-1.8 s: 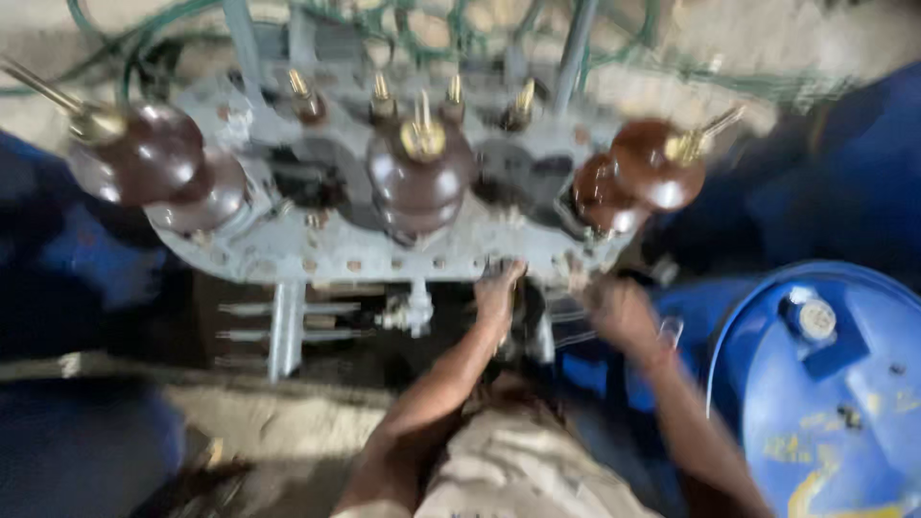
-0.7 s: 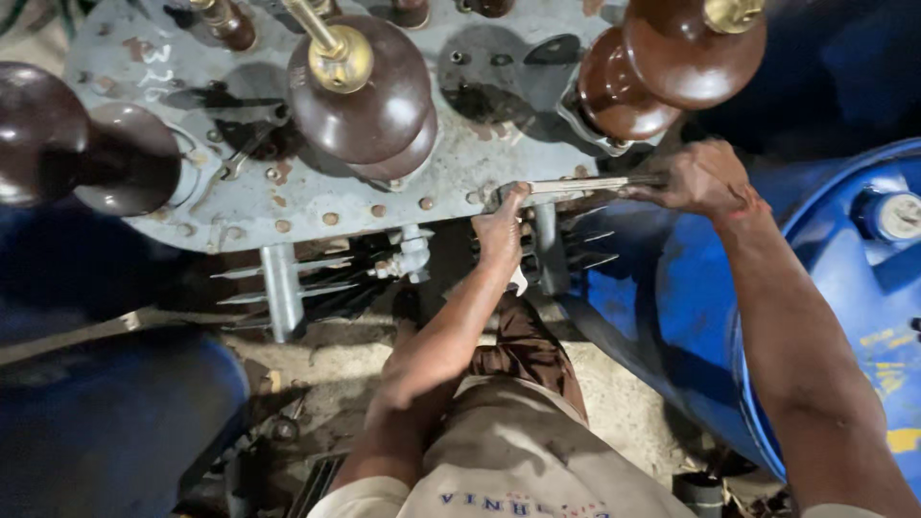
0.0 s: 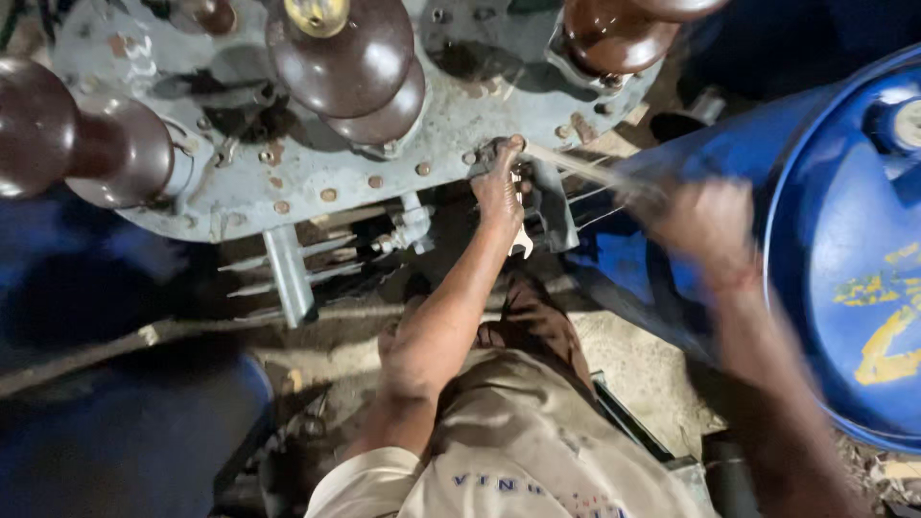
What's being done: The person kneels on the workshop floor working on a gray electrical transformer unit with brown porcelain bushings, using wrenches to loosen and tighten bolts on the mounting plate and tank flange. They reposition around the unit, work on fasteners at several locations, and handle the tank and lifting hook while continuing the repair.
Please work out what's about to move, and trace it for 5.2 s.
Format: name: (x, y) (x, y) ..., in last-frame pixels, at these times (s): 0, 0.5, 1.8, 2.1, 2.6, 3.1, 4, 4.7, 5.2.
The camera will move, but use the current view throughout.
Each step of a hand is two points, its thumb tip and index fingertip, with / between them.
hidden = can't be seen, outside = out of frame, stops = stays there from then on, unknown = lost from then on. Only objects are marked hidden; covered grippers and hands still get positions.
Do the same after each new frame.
long double-ended ring spanner: (612, 178) (602, 147) (603, 146) (502, 256) (532, 225) (200, 429) (9, 305) (185, 229) (223, 264)
short open-ended spanner: (518, 213) (513, 202) (514, 189) (518, 213) (466, 264) (212, 424) (5, 298) (171, 264) (166, 223)
left hand: (516, 139)/(514, 142) (510, 131)/(507, 136) (525, 98)/(517, 140) (512, 129)/(525, 137) (486, 243)/(504, 235) (179, 404)/(206, 399) (7, 262)/(30, 282) (185, 234)/(215, 235) (192, 205)/(213, 198)
right hand: (619, 200)/(655, 196) (621, 165)/(669, 154) (609, 158)/(661, 159) (550, 231)/(591, 242) (507, 258)/(527, 264) (211, 260)/(201, 260) (185, 195)/(172, 193) (157, 274)/(174, 275) (212, 257)/(235, 282)

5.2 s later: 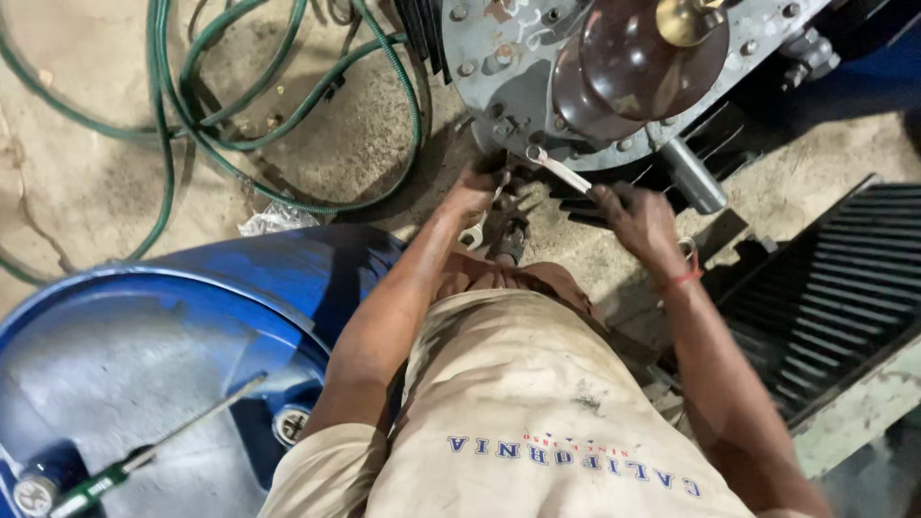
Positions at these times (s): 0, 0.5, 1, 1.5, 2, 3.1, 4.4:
long double-ended ring spanner: (602, 197) (611, 198) (603, 203) (635, 212) (595, 201) (581, 216) (596, 244)
short open-ended spanner: (489, 204) (490, 204) (497, 202) (531, 191) (532, 194) (520, 190) (521, 192)
left hand: (511, 173)/(522, 160) (529, 149)/(537, 144) (522, 153)/(531, 145) (540, 143)/(545, 145) (536, 154)/(533, 157) (533, 155)/(541, 149) (531, 151)/(532, 145)
right hand: (599, 191)/(611, 212) (599, 186)/(607, 185) (597, 194)/(600, 194) (610, 222)/(601, 223) (585, 206)/(583, 224) (596, 220)/(579, 244) (603, 238)/(584, 249)

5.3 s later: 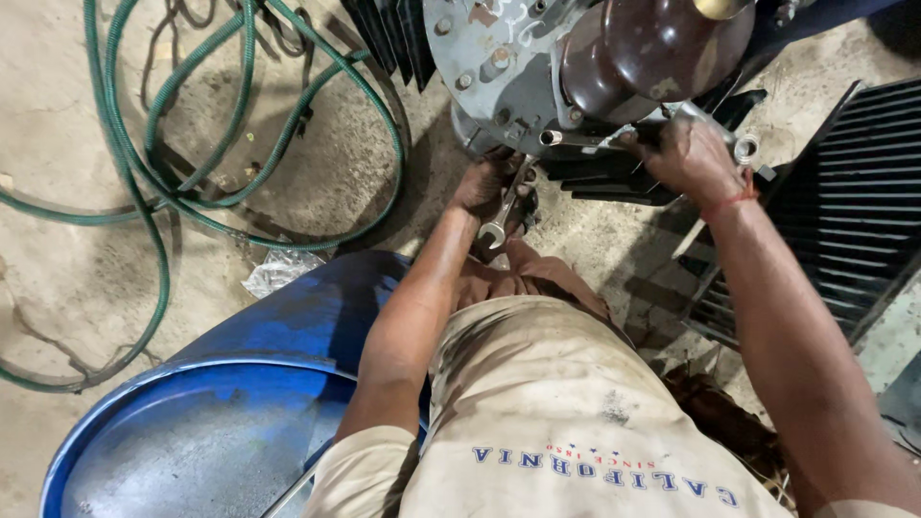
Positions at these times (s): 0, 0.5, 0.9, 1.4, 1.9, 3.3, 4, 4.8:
long double-ended ring spanner: (645, 142) (637, 181) (564, 213) (611, 186) (639, 155) (642, 126) (606, 217) (588, 225)
short open-ended spanner: (509, 196) (528, 194) (532, 201) (528, 203) (529, 191) hidden hidden hidden
left hand: (522, 153)/(531, 139) (524, 149)/(532, 137) (546, 135)/(545, 144) (541, 127)/(545, 126) (547, 124)/(548, 123) (537, 112)/(537, 109) (531, 127)/(538, 140) (542, 175)/(545, 138)
right hand: (621, 145)/(651, 141) (623, 177)/(631, 185) (573, 205)/(563, 212) (582, 176)/(590, 192) (640, 146)/(649, 139) (667, 111)/(672, 123) (603, 236)/(599, 234) (580, 241)/(585, 265)

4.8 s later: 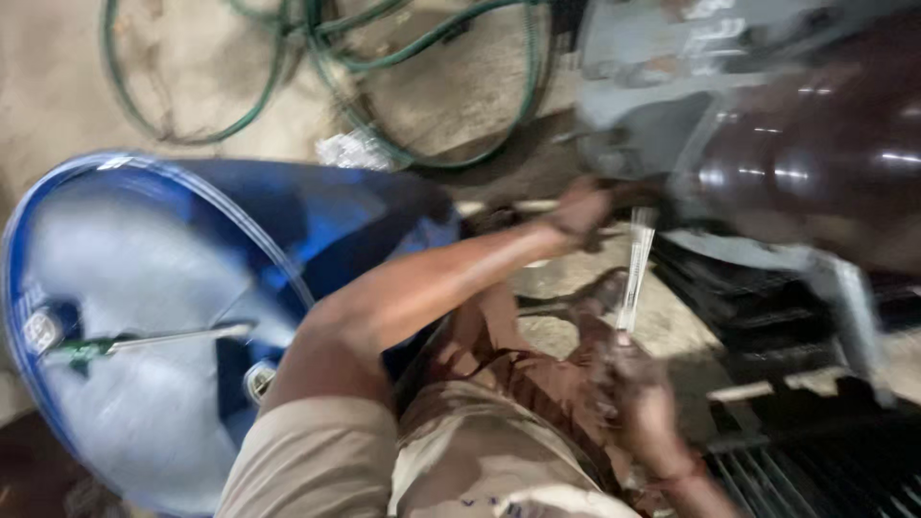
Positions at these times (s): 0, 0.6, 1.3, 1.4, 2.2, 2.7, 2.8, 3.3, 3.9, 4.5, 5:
long double-ended ring spanner: (629, 309) (695, 309) (553, 282) (554, 271) (691, 296) (692, 242) (696, 228) (663, 104) stops
short open-ended spanner: hidden hidden hidden hidden (616, 214) (636, 187) (644, 189) (662, 197) (671, 185) (662, 186) (654, 189)
left hand: (624, 227)/(657, 192) (643, 185)/(651, 177) (629, 218)/(642, 190) (626, 235)/(649, 183) (628, 133)/(642, 140) (646, 119)/(654, 122) (652, 118)/(661, 129) (673, 125)/(677, 145) (664, 114)/(669, 118) (656, 114)/(664, 119) (654, 114)/(660, 120)
right hand: (608, 319)/(596, 345) (708, 329)/(703, 358) (531, 302)/(514, 317) (520, 288)/(504, 309) (683, 311)/(665, 319) (695, 237)/(676, 251) (699, 224)/(680, 239) (616, 101)/(653, 83) (630, 103)/(668, 84) (628, 102)/(663, 90) (625, 105)/(661, 97)

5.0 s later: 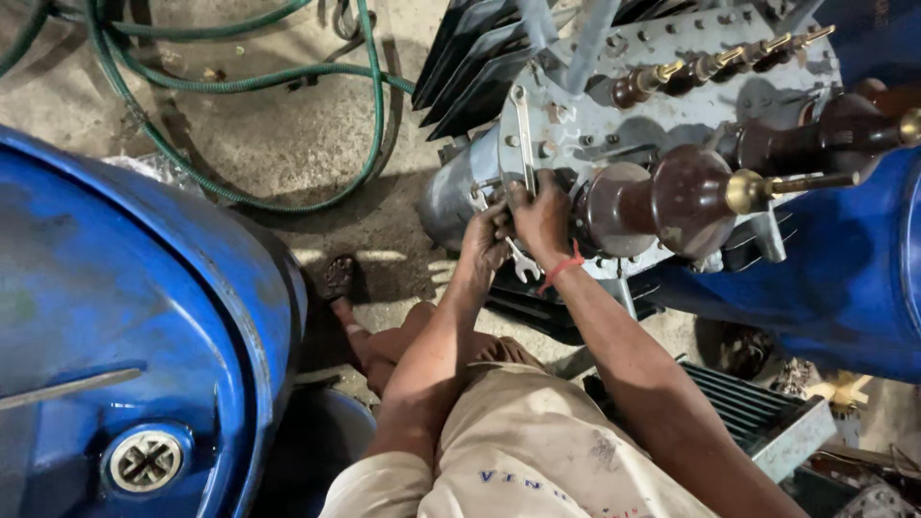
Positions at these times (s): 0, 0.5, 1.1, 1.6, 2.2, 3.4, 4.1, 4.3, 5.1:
long double-ended ring spanner: (530, 176) (528, 178) (528, 178) (531, 175) (530, 172) (532, 269) (527, 274) (474, 277) (462, 277)
short open-ended spanner: (505, 237) (504, 234) (501, 232) (506, 231) (506, 220) (449, 247) (470, 246) (466, 265) (472, 266)
left hand: (504, 185)/(508, 189) (503, 188)/(505, 191) (498, 184)/(502, 191) (505, 176)/(507, 179) (502, 177)/(505, 176) (472, 203)/(478, 202) (483, 209)/(492, 200) (490, 209)/(498, 205) (492, 199)/(494, 205)
right hand: (508, 172)/(528, 171) (507, 171)/(526, 172) (509, 171)/(526, 171) (514, 175)/(528, 174) (513, 175)/(530, 174) (536, 268)/(522, 282) (526, 269)/(521, 281) (486, 278)/(476, 282) (470, 299)/(464, 298)

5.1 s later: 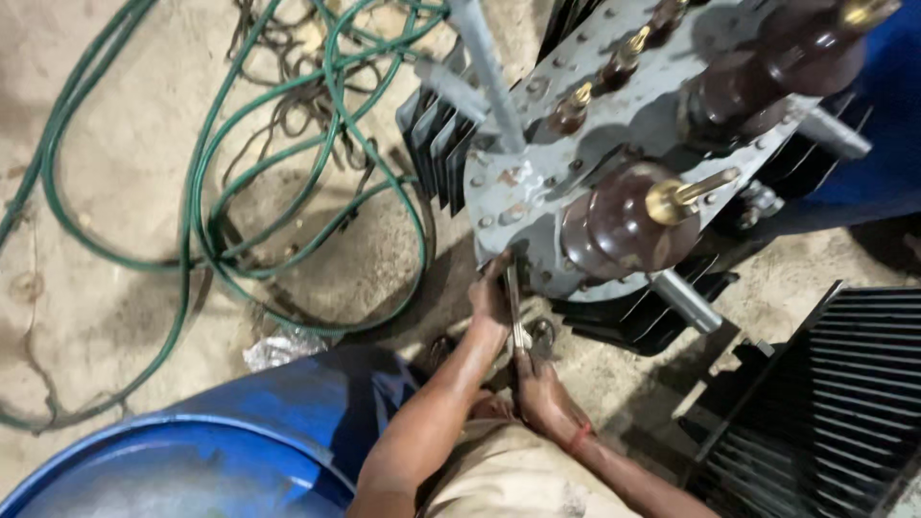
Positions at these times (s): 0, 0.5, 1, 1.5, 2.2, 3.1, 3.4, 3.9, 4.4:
long double-ended ring spanner: (518, 334) (561, 317) (595, 282) (526, 324) (553, 321) (571, 296) (574, 299) (547, 306) (548, 307)
left hand: (509, 258)/(516, 258) (507, 248)/(508, 250) (511, 249)/(509, 246) (507, 250)/(513, 250) (508, 252)/(512, 246) (518, 238)/(518, 243) stops
right hand: (532, 351)/(531, 349) (559, 337)/(557, 333) (598, 283)/(614, 294) (525, 345)/(526, 355) (554, 333)/(555, 341) (574, 298)/(580, 314) (579, 314)/(583, 323) (553, 327)/(548, 346) (555, 322)/(550, 345)

